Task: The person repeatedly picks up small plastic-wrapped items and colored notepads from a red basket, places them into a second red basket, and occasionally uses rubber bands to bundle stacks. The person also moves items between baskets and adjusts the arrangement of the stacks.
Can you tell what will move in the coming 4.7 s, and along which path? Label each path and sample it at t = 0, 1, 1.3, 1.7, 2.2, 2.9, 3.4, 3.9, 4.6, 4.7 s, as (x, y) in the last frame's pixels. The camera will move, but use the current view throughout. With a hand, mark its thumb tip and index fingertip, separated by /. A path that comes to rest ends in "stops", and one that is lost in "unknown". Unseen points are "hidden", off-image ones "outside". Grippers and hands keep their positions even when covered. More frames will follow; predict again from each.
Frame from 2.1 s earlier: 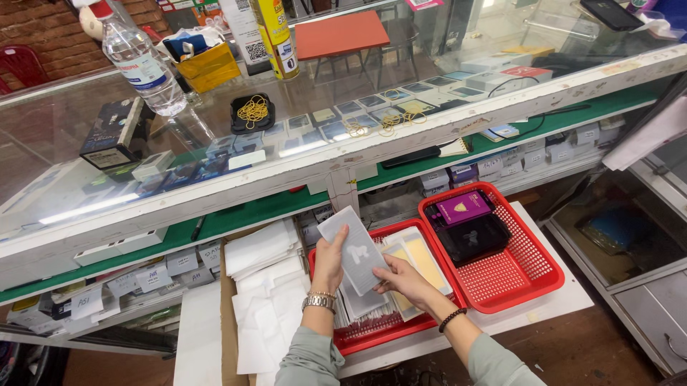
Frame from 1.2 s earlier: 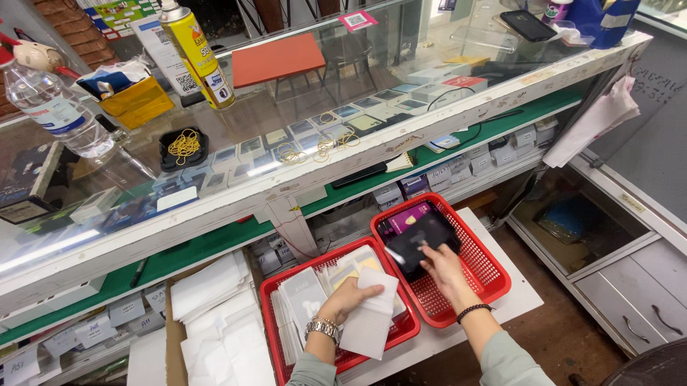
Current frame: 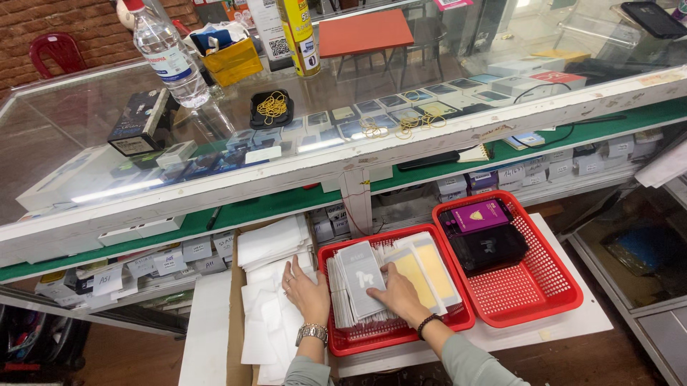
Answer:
black screen protector: (362, 279) (399, 259) (437, 240) (485, 244) (482, 239) (489, 239) (489, 239) (489, 239) (489, 239) hidden
white translucent sleeve: (362, 279) (397, 278) (414, 284) (409, 280) (324, 275) (290, 305) stops
black screen protector: hidden (354, 268) (354, 268) (354, 268) (354, 268) (353, 270) (368, 262) (363, 242) (440, 233) (458, 234)
white translucent sleeve: hidden (354, 268) (354, 268) (354, 268) (354, 268) (353, 270) (367, 262) (367, 253) (419, 281) (418, 290)
left hand: (321, 269)/(293, 251) (402, 259)/(404, 260) (425, 265)/(424, 266) (412, 253)/(411, 257) (314, 244)/(293, 239) (344, 261)/(330, 247) (341, 245)/(325, 239) (364, 226)/(369, 227) (434, 264)/(430, 265) (437, 268)/(432, 269)
right hand: (364, 290)/(382, 267) (408, 244)/(403, 242) (440, 230)/(439, 237) (491, 237)/(488, 247) (465, 234)/(475, 248) (363, 271)/(377, 262) (378, 261)/(383, 255) (377, 266)/(369, 260) (445, 236)/(446, 242) (467, 230)/(467, 236)

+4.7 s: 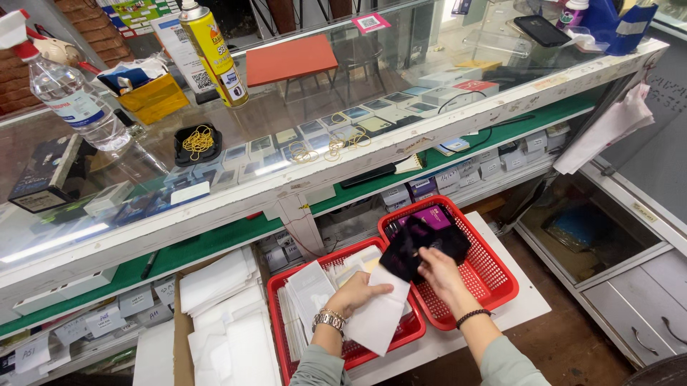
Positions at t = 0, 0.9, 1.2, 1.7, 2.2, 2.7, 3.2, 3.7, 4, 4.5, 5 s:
black screen protector: (409, 248) (438, 247) (438, 247) (438, 247) (438, 247) hidden hidden hidden hidden hidden hidden
white translucent sleeve: (377, 311) (252, 348) (239, 351) (244, 352) (244, 352) (244, 352) hidden hidden hidden hidden hidden
black screen protector: (310, 292) (318, 297) (326, 286) (322, 279) (361, 275) (434, 250) (430, 249) (430, 249) (430, 249) (430, 249) hidden
white translucent sleeve: (310, 292) (319, 297) (328, 285) (328, 283) (359, 307) (349, 310) (283, 317) (231, 354) stops
black screen protector: hidden hidden hidden hidden (305, 294) (305, 294) (305, 294) (307, 302) (320, 280) (332, 269) (430, 248)
white translucent sleeve: hidden hidden hidden hidden (305, 294) (305, 294) (305, 294) (306, 302) (319, 280) (335, 281) (376, 319)
left hand: (395, 284)/(392, 286) (252, 314)/(222, 323) (258, 310)/(210, 297) (321, 252)/(329, 254) (367, 276)/(372, 280) (349, 268)/(352, 273) (262, 294)/(256, 290) (238, 329)/(197, 315) (296, 273)/(265, 263) (345, 258)/(350, 259) (388, 303)/(383, 301)
right hand: (420, 242)/(420, 248) (335, 291)/(351, 278) (335, 297)/(348, 277) (343, 287)/(336, 280) (373, 245)/(367, 247) (460, 235)/(459, 237) (438, 231)/(451, 222) (325, 311)/(341, 278) (345, 276)/(347, 270) (357, 282)/(353, 277) (451, 229)/(447, 230)

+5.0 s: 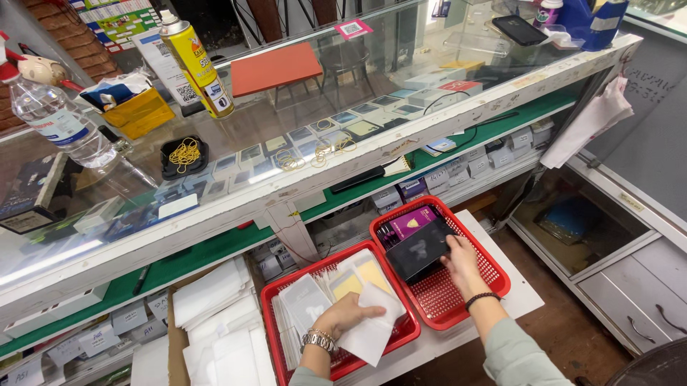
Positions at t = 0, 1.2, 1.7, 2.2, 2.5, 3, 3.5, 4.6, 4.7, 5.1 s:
white translucent sleeve: (370, 324) (297, 312) (230, 368) (232, 363) (232, 363) (232, 363) (232, 363) hidden hidden hidden
black screen protector: (305, 302) hidden (316, 303) (329, 281) (322, 278) (342, 276) (430, 242) (439, 244) stops
white translucent sleeve: (305, 302) hidden (315, 303) (327, 282) (320, 279) (342, 299) (350, 317) (234, 365) stops
black screen protector: hidden hidden hidden hidden hidden (299, 293) (299, 293) (309, 303) (314, 301) (308, 290)
white translucent sleeve: hidden hidden hidden hidden hidden (299, 293) (299, 293) (310, 303) (316, 301) (309, 289)
left hand: (385, 307)/(380, 306) (296, 287)/(295, 283) (239, 338)/(193, 337) (304, 268)/(282, 262) (314, 251)/(322, 250) (348, 275)/(352, 273) (362, 284)/(360, 287) (251, 332)/(208, 323) (256, 323)/(212, 313) (300, 255)/(307, 250)
right hand: (444, 230)/(440, 231) (437, 235)/(435, 242) (320, 301)/(341, 275) (333, 276)/(335, 269) (339, 288)/(332, 284) (347, 244)/(344, 251) (428, 235)/(429, 245) (320, 321)/(331, 279) (325, 309)/(335, 279) (330, 296)/(325, 293)

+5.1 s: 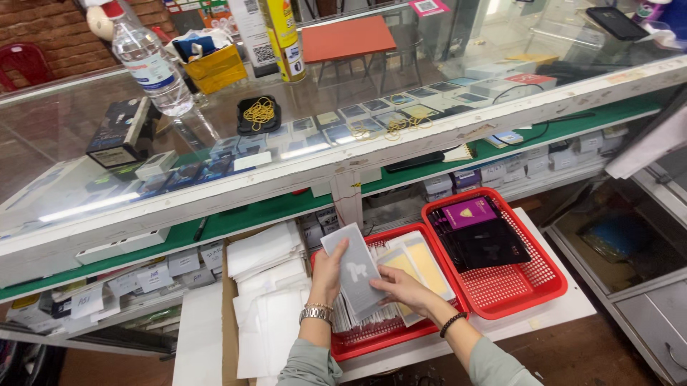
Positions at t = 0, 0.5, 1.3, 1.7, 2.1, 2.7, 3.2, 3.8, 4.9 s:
black screen protector: (355, 268) (390, 263) (483, 250) (471, 247) (474, 245) (480, 241) (480, 241) (480, 241) hidden
white translucent sleeve: (355, 268) (388, 284) (397, 292) (387, 289) (375, 291) (286, 324) stops
black screen protector: hidden (342, 271) (342, 271) (342, 271) (342, 271) (349, 281) (347, 268) (403, 261) (471, 246)
white translucent sleeve: hidden (342, 271) (342, 271) (342, 271) (342, 271) (349, 281) (347, 268) (406, 283) (376, 292)
left hand: (348, 234)/(353, 231) (395, 261)/(395, 261) (401, 259)/(401, 263) (388, 256)/(388, 261) (373, 257)/(375, 261) (286, 291)/(258, 286) (347, 240)/(349, 239) (410, 270)/(410, 266) (376, 270)/(374, 266)
right hand: (371, 278)/(364, 275) (401, 246)/(395, 248) (513, 248)/(524, 254) (499, 234)/(502, 235) (500, 239)/(498, 243) (350, 298)/(370, 255) (360, 274)/(356, 268) (409, 246)/(405, 249) (488, 237)/(484, 242)

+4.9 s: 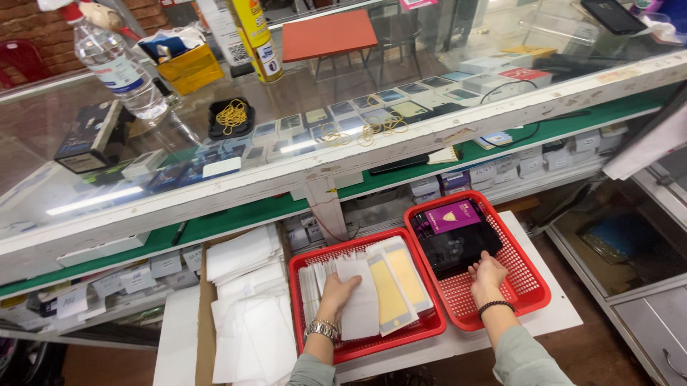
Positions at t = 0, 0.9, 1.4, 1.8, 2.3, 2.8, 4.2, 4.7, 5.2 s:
black screen protector: (462, 249) (418, 283) stops
white translucent sleeve: (357, 298) (332, 313) (333, 315) (310, 325) (315, 332) (301, 332) (296, 320) (315, 291) (223, 326)
gold screen protector in sleeve: (388, 292) (388, 292) (388, 292) (388, 292) (388, 292) (388, 292) (388, 292) (388, 292) (315, 308)
red plastic basket: (367, 296) (372, 295) (375, 298) (355, 305) (361, 309) (354, 308) (335, 313) (322, 309) (322, 309)
red plastic basket: (477, 258) (477, 258) (477, 258) (477, 258) (477, 258) (477, 258) (448, 287) (437, 286) (437, 286)
left hand: (364, 272)/(362, 268) (321, 277)/(320, 283) (320, 289)/(324, 293) (301, 295)/(302, 300) (302, 303)/(305, 307) (295, 299)/(297, 303) (293, 285)/(287, 282) (303, 262)/(309, 261) (218, 315)/(212, 319)
right hand: (480, 239)/(477, 244) (400, 249)/(419, 228) (436, 248)/(441, 237) (416, 255)/(422, 243) (412, 257)/(419, 242) (403, 255)/(407, 244) (411, 284)/(405, 270) (334, 283)/(333, 278) (329, 286)/(334, 280)

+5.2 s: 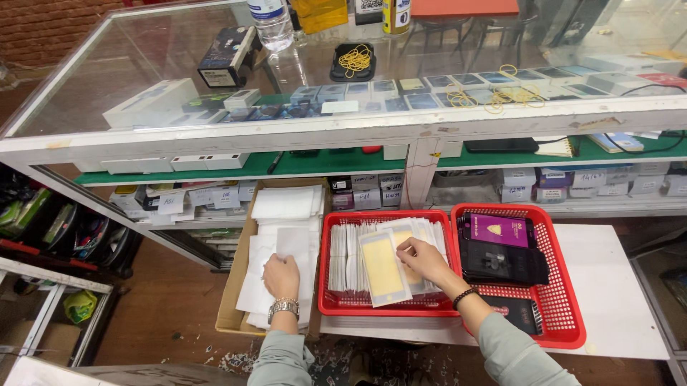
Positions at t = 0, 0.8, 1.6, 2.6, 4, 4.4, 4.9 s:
white translucent sleeve: (292, 261) (293, 284) stops
gold screen protector in sleeve: (383, 268) (391, 269) (413, 256) (436, 236) (432, 257) (444, 244) (447, 241)
stack of gold screen protectors: (409, 249) (409, 249) (416, 266) (432, 246) (419, 267) (423, 281) (423, 281)
left hand: (287, 250)/(280, 252) (370, 246)/(356, 234) (402, 257)/(379, 244) (357, 264)/(347, 242) (415, 267)/(413, 226) (410, 252)/(408, 206) (422, 226)/(423, 221)
right hand: (394, 253)/(397, 249) (400, 277)/(407, 264) (410, 274)/(442, 248) (427, 249)/(431, 231) (415, 281)/(432, 256) (441, 246)/(439, 241) (430, 265)/(424, 258)

